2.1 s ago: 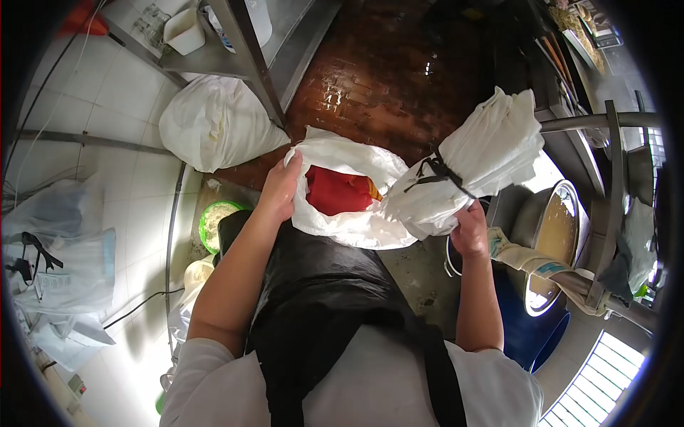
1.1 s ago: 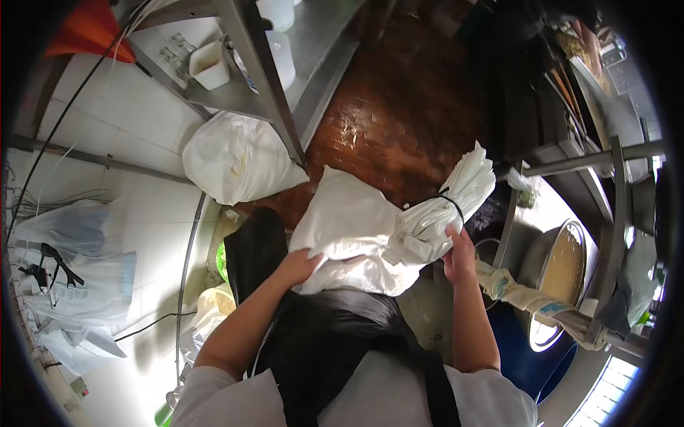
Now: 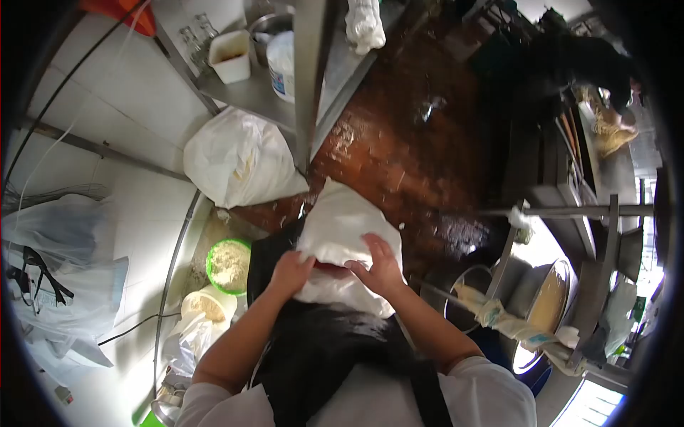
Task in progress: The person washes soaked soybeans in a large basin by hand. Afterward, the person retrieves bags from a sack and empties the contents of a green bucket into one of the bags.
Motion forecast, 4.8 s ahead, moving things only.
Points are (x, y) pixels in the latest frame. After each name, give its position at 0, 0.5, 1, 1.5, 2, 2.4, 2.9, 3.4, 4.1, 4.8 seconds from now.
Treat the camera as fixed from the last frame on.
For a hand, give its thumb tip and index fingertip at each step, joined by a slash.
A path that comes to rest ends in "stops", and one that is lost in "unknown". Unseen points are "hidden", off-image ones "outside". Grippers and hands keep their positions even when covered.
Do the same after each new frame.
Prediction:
white woven sack: (347, 248) (359, 259) (379, 256) (388, 245) (379, 221) (380, 215) (382, 212) (361, 203) (374, 230) (388, 255)
red and yellow cloth: (332, 270) (332, 270) (332, 270) (332, 270) (350, 244) (338, 250) (344, 258) (355, 269) stops
left hand: (314, 255)/(306, 252) (356, 262)/(350, 224) (355, 216)/(354, 203) (372, 220)/(371, 211) (370, 174)/(366, 165) (366, 179)/(363, 163) (365, 186)/(367, 181) (338, 183)/(339, 166) (350, 196)/(350, 189) (377, 244)/(371, 232)
right hand: (350, 261)/(365, 234) (404, 227)/(399, 222) (447, 227)/(448, 221) (347, 221)/(349, 216) (346, 233)/(348, 230) (338, 226)/(341, 223) (337, 268)/(334, 258) (338, 221)/(340, 213) (353, 241)/(351, 235) (406, 265)/(403, 253)

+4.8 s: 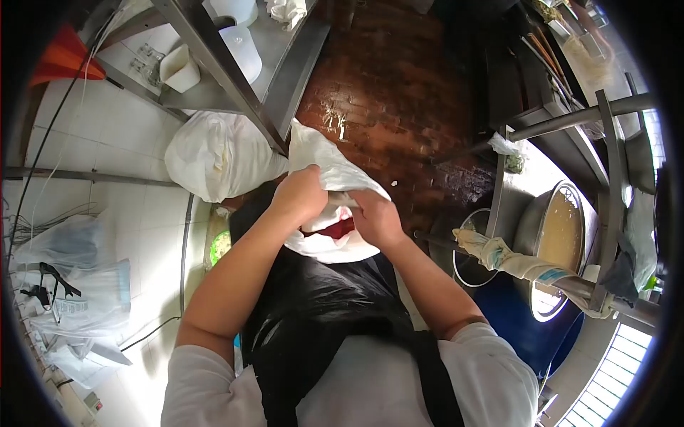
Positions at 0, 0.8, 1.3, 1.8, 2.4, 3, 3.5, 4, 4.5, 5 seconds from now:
white woven sack: (335, 197) (376, 212) (345, 206) (344, 197) (339, 175) (346, 175) (351, 180) (343, 177) (345, 186) (353, 199)
red and yellow cloth: (336, 228) (336, 228) (336, 228) (343, 216) (344, 204) (347, 209) (348, 204) (388, 221) stops
left hand: (318, 189)/(314, 179) (317, 180)/(330, 160) (319, 182)/(306, 163) (344, 176)/(344, 174) (348, 157)/(347, 161) (338, 154)/(342, 151) (344, 165)/(346, 162) (338, 152)/(339, 153) (336, 157)/(339, 153) (333, 183)/(328, 167)
right hand: (356, 205)/(351, 192) (367, 162)/(370, 156) (327, 244)/(326, 233) (348, 236)/(347, 221) (333, 205)/(336, 197) (354, 236)/(355, 230) (358, 243)/(362, 241) (346, 199)/(354, 194) (347, 232)/(345, 231) (363, 225)/(358, 203)

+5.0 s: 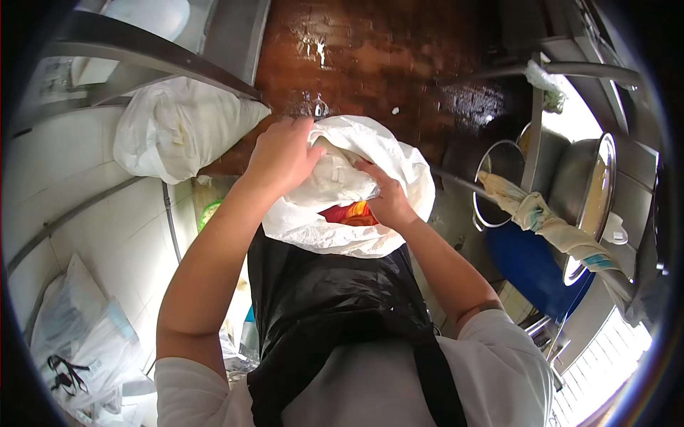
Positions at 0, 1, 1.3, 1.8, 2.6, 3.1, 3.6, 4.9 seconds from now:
white woven sack: (358, 190) (341, 355) stops
thin translucent plastic bag: (333, 179) (356, 220) (363, 228) (344, 244) (357, 255) (340, 242) (341, 248) (343, 219)
left hand: (319, 146)/(307, 122) (329, 212)/(329, 197) (342, 218)/(336, 225) (331, 220)/(301, 200) (340, 250)/(333, 247) (225, 230)/(216, 221) (309, 260)/(298, 249) (347, 283)/(323, 250)
right hand: (371, 191)/(360, 162) (369, 229)/(376, 188) (407, 182)/(404, 173) (372, 249)/(368, 228) (351, 259)/(353, 245) (407, 250)/(403, 242) (382, 259)/(375, 253) (361, 209)/(347, 214)

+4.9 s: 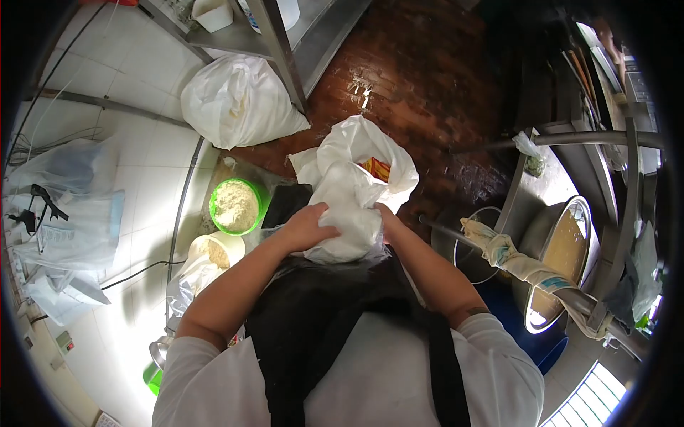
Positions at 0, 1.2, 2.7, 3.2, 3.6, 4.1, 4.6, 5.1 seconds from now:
white woven sack: (358, 158) (358, 158) (354, 163) (353, 137) (333, 72) (331, 79) (342, 75) (342, 75)
thin translucent plastic bag: (351, 197) (356, 157) hidden hidden hidden hidden hidden hidden
white cloth filter bag: (344, 233) (202, 78) (208, 82) (208, 82) (208, 82) (208, 82) (211, 85) (276, 187)
left hand: (341, 234)/(329, 212) (214, 75)/(191, 78) (339, 193)/(334, 193) (309, 179)/(308, 165) (217, 201)/(219, 204) (209, 152)/(209, 154) (212, 91)/(207, 94) (250, 176)/(250, 166)
right hand: (364, 200)/(352, 203) (386, 153)/(394, 142) (364, 184)/(363, 185) (402, 122)/(396, 108) (344, 6)/outside (302, 49)/(299, 49) (311, 118)/(314, 122) (289, 175)/(284, 151)

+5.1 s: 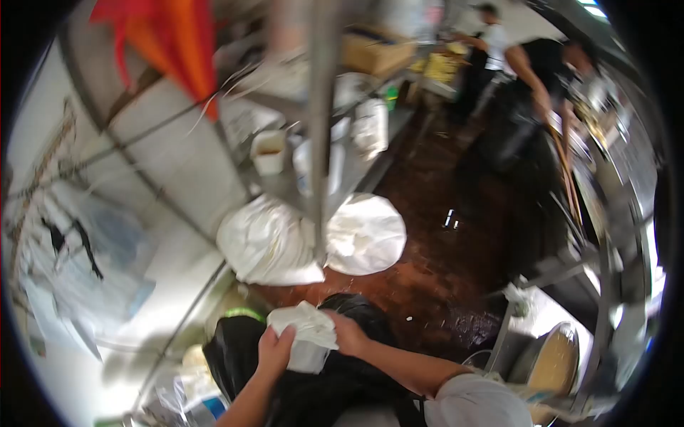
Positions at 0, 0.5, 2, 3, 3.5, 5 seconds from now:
white cloth filter bag: (303, 335) (280, 398) outside outside outside outside
left hand: (294, 328)/(292, 318) (322, 421)/(305, 407) outside outside outside outside
right hand: (320, 331)/(319, 312) (335, 425)/(319, 392) outside outside outside unknown

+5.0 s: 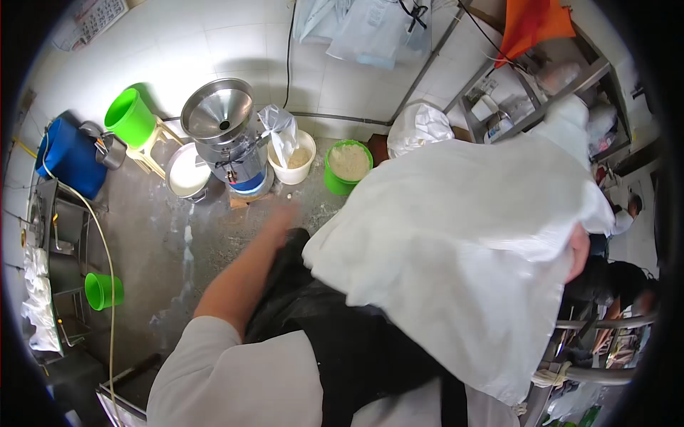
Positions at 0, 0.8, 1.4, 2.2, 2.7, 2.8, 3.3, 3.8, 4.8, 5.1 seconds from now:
white cloth filter bag: (460, 240) (481, 231) (373, 244) (283, 200) (192, 308) (188, 340) (203, 373) (205, 381) (222, 321) (219, 321)
left hand: (300, 201)/(300, 206) (360, 227)/(361, 228) (362, 310)/(359, 296) (266, 261)/(267, 258) (143, 349)/(143, 348) (150, 355)/(145, 351) (212, 398)/(208, 378) (200, 378)/(210, 370) (209, 320)/(220, 312) (235, 326)/(244, 317)
right hand: (546, 220)/(536, 197) (527, 220)/(530, 210) (329, 282)/(318, 265) (297, 290)/(298, 277) (295, 278)/(297, 267) (288, 271)/(287, 259) (228, 356)/(224, 357) (193, 376)/(197, 375) (235, 281)/(232, 275) (221, 281)/(227, 277)

